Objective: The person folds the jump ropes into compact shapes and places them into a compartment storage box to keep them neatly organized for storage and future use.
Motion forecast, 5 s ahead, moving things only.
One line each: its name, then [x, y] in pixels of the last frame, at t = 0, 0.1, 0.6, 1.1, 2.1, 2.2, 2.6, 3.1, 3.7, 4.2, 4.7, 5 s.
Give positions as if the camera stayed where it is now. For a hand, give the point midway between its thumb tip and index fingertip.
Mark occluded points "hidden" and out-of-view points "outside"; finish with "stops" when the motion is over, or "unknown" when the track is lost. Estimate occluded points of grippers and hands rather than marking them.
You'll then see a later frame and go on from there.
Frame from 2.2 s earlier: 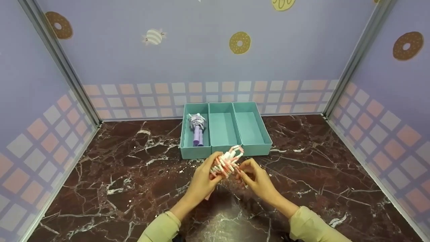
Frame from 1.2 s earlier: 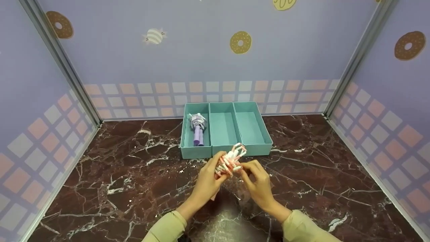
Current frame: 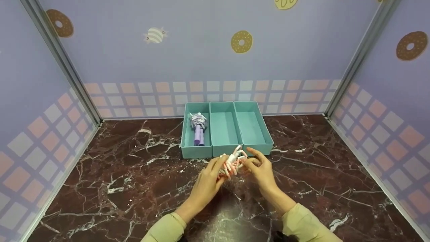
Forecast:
right hand: [242, 151] [242, 152] [240, 154] [242, 159] [242, 161] [243, 161] [243, 161] [242, 161] [243, 163] [245, 156] [248, 154] [242, 159]

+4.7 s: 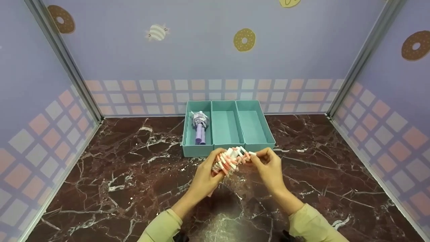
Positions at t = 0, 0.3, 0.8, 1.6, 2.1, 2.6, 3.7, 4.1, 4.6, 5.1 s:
pink and white beaded jump rope: [226, 164] [226, 166] [228, 167] [225, 166] [225, 166] [224, 161] [227, 161] [226, 158] [224, 152] [226, 141]
left hand: [223, 159] [223, 162] [223, 163] [224, 157] [223, 155] [223, 151] [225, 150] [225, 148] [222, 143] [223, 132]
right hand: [249, 154] [244, 159] [245, 158] [243, 156] [236, 161] [241, 154] [246, 146] [247, 143] [249, 138] [254, 135]

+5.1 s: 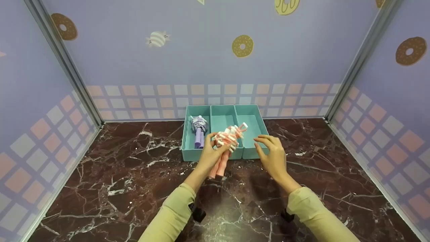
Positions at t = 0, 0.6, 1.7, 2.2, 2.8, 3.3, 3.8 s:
pink and white beaded jump rope: [225, 145] [224, 130] [221, 116] [226, 131] stops
left hand: [222, 136] [220, 122] [216, 108] [214, 107] [214, 108] [215, 112] [216, 117]

